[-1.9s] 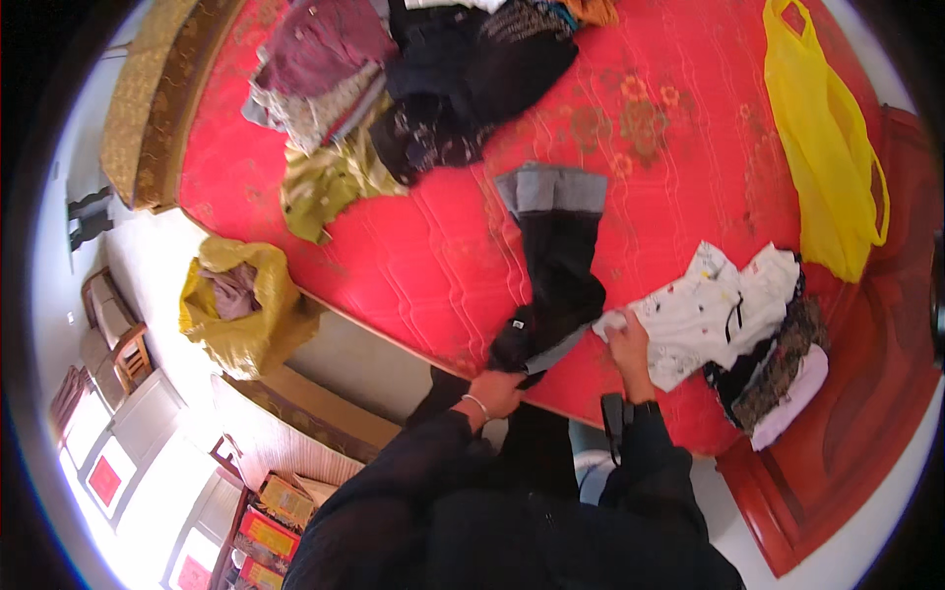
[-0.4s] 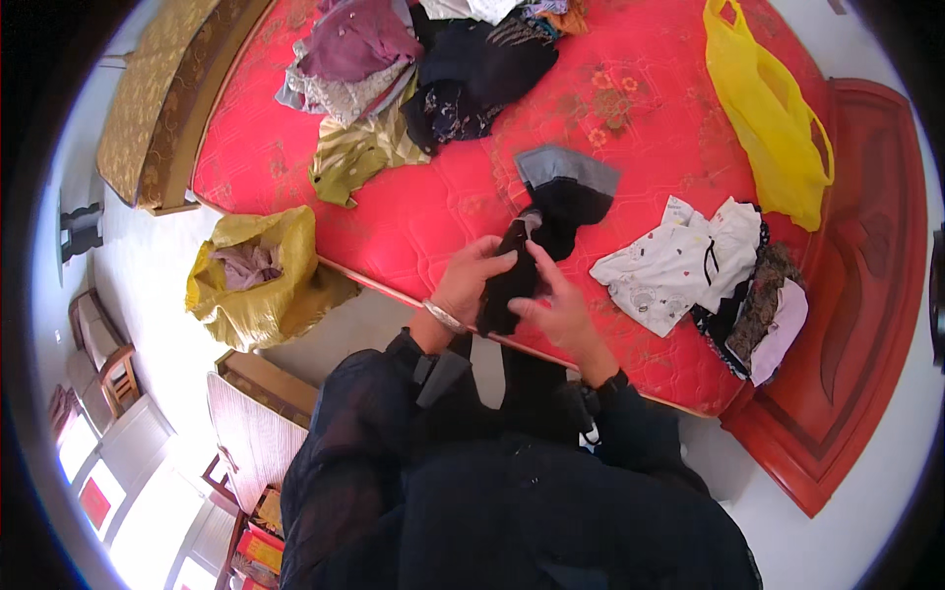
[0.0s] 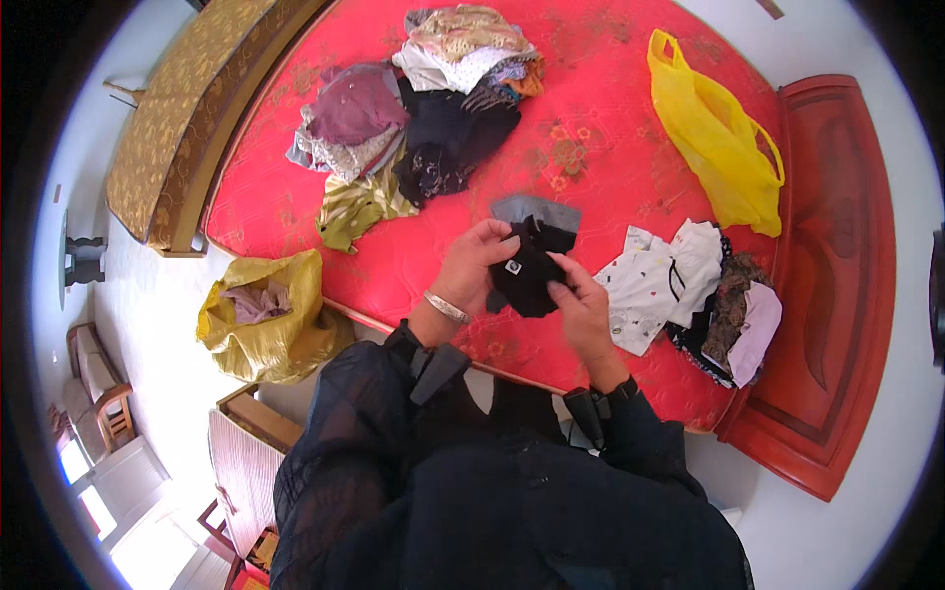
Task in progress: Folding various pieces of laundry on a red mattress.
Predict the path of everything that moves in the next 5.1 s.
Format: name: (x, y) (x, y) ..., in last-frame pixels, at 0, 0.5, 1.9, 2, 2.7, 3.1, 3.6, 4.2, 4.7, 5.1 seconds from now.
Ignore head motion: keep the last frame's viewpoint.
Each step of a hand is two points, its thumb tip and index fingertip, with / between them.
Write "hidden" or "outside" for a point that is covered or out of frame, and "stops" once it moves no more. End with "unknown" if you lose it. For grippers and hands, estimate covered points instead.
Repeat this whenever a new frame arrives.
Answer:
black top with gray hem: (532, 263) (606, 272) (618, 154) (629, 146) (686, 309) (684, 351) (700, 390) (674, 280) (646, 302) (647, 326)
left hand: (513, 240)/(509, 230) (554, 233)/(566, 211) (419, 20)/(434, 10) (450, 2)/outside (607, 254)/(617, 215) (661, 314)/(685, 291) (628, 289)/(644, 277) (596, 187)/(588, 180) (647, 272)/(653, 281) (669, 309)/(680, 297)
right hand: (551, 285)/(548, 252) (652, 230)/(639, 208) (804, 212)/(800, 198) (809, 197)/(805, 188) (724, 279)/(722, 273) (724, 365)/(722, 347) (818, 435)/(808, 416) (817, 306)/(800, 301) (615, 334)/(613, 307) (681, 296)/(706, 256)

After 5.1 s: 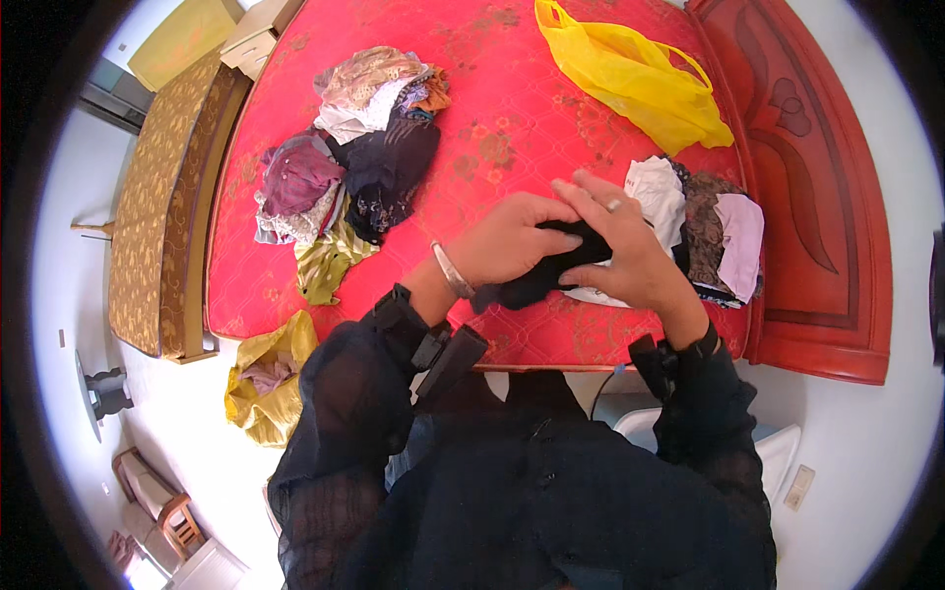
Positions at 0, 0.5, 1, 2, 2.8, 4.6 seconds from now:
black top with gray hem: (558, 265) (557, 222) (535, 167) (473, 177) (457, 236) (512, 222)
left hand: (571, 242)/(585, 227) (505, 212)/(515, 194) (455, 151)/(460, 137) (341, 213)/(340, 190) (439, 341)/(427, 331) (598, 275)/(600, 262)
right hand: (582, 225)/(581, 177) (594, 202)/(597, 174) (621, 124)/(620, 106) (616, 117)/(607, 87) (486, 316)/(481, 299) unknown

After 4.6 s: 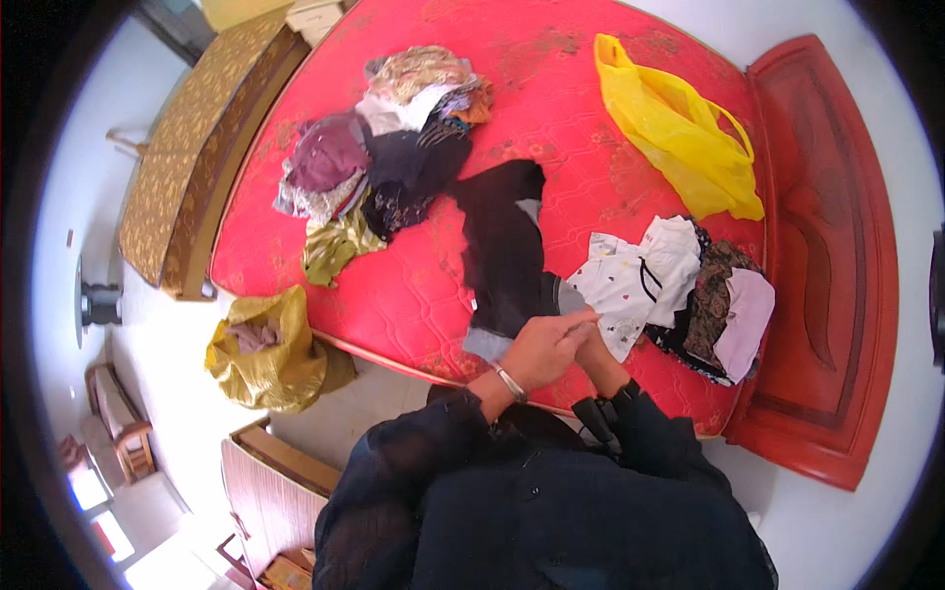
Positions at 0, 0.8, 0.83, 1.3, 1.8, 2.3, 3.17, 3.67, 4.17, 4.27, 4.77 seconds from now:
black top with gray hem: (509, 258) (607, 297) (607, 303) (612, 284) (585, 262) (631, 259) (466, 325) (472, 284) (490, 228) (501, 227) (614, 259)
left hand: (583, 331)/(589, 317) (593, 423)/(624, 400) (594, 436)/(629, 414) (543, 433)/(579, 392) (532, 420)/(562, 370) (516, 400)/(525, 379) (367, 264)/(374, 263) (328, 208)/(334, 188) (497, 322)/(496, 328) (507, 316)/(500, 317) (490, 304)/(482, 305)

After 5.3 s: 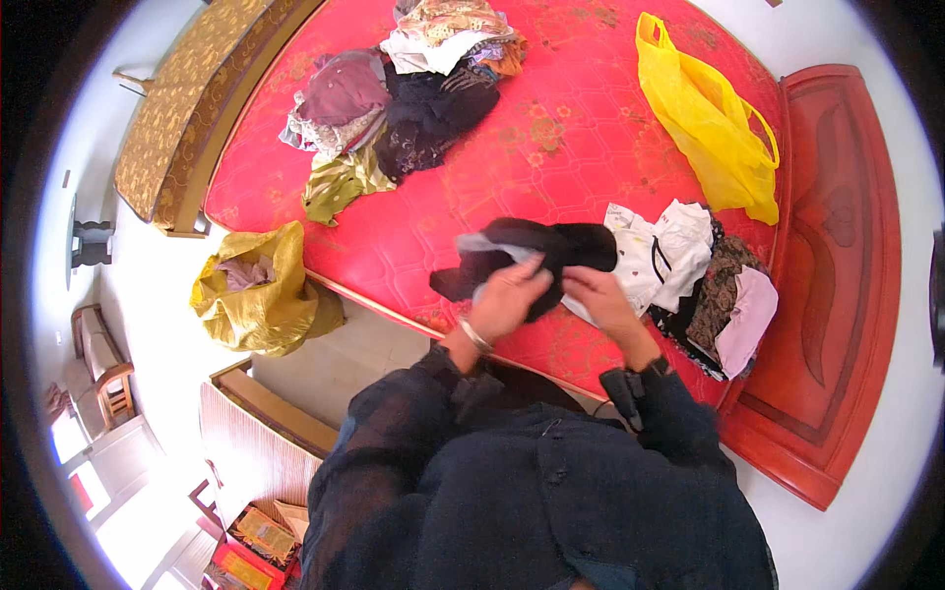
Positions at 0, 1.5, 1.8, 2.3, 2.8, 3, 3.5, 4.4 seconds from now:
black top with gray hem: (524, 258) (528, 285) (522, 289) (494, 284) (481, 226) (499, 144) (490, 158) (484, 226)
left hand: (545, 275)/(553, 262) (549, 362)/(561, 360) (445, 253)/(460, 243) (274, 185)/(303, 177) (254, 147)/(264, 140) (241, 57)/(259, 48) (302, 214)/(309, 212) (474, 340)/(469, 326)
right hand: (564, 286)/(559, 277) (523, 284)/(519, 262) (537, 344)/(526, 320) (533, 355)/(520, 324) (677, 224)/(666, 234) (749, 137)/(731, 137) (642, 253)/(635, 255) (517, 325)/(522, 324)

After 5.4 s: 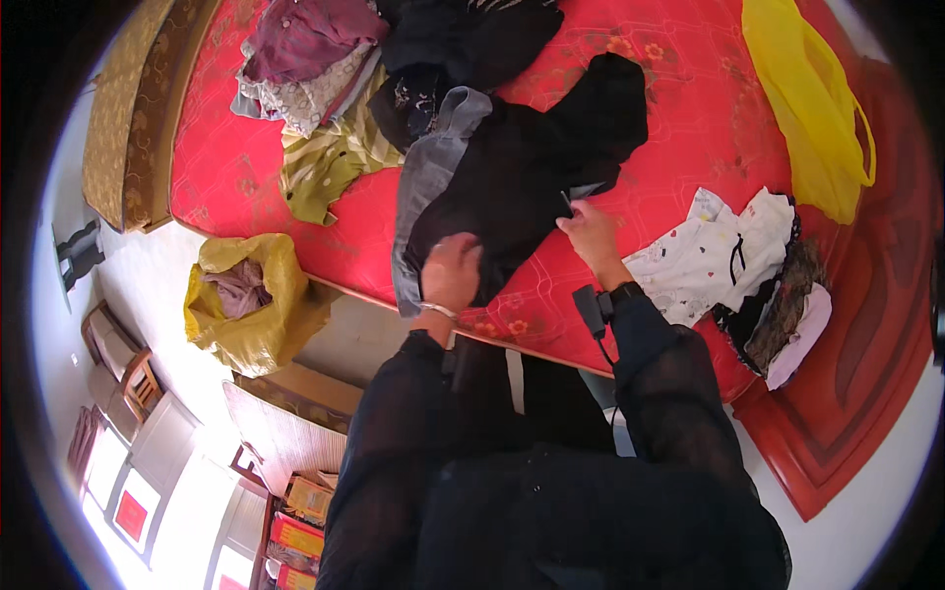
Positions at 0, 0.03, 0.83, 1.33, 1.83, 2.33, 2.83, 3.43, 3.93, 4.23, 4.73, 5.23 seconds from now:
black top with gray hem: (509, 184) (508, 185) (510, 190) (504, 203) (507, 221) (580, 317) (763, 576) (787, 529) (678, 469) (677, 483) (708, 364) (716, 380)
left hand: (471, 250)/(466, 240) (487, 250)/(482, 240) (507, 244)/(503, 239) (506, 281)/(504, 270) (528, 321)/(529, 308) (402, 285)/(394, 269) unknown
right hand: (565, 217)/(570, 203) (562, 219)/(567, 207) (580, 229)/(585, 210) (583, 254)/(587, 243) (644, 240)/(644, 217) (781, 279)/(789, 254) unknown

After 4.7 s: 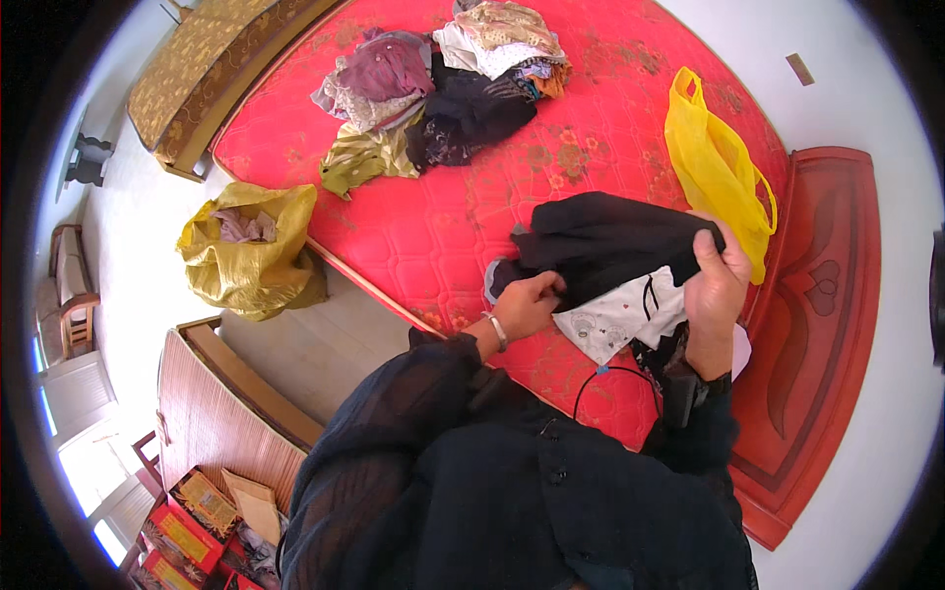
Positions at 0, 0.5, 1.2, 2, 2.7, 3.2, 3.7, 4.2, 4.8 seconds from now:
black top with gray hem: (598, 243) (607, 256) (616, 288) (632, 215) (549, 267) (554, 185) (542, 186) (488, 247) (497, 202)
left hand: (551, 304)/(557, 293) (554, 280)/(556, 261) (554, 266)/(563, 262) (569, 153)/(581, 148) (568, 227)/(583, 227) (482, 151)/(493, 132) (437, 192)/(454, 189) (403, 293)/(409, 289) (430, 204)/(433, 195)
right hand: (699, 231)/(691, 213) (720, 256)/(711, 235) (735, 317)/(716, 291) (712, 227)/(716, 213) (556, 270)/(536, 235) (643, 196)/(641, 175) (574, 271)/(566, 255) (478, 340)/(476, 332) (518, 220)/(523, 201)

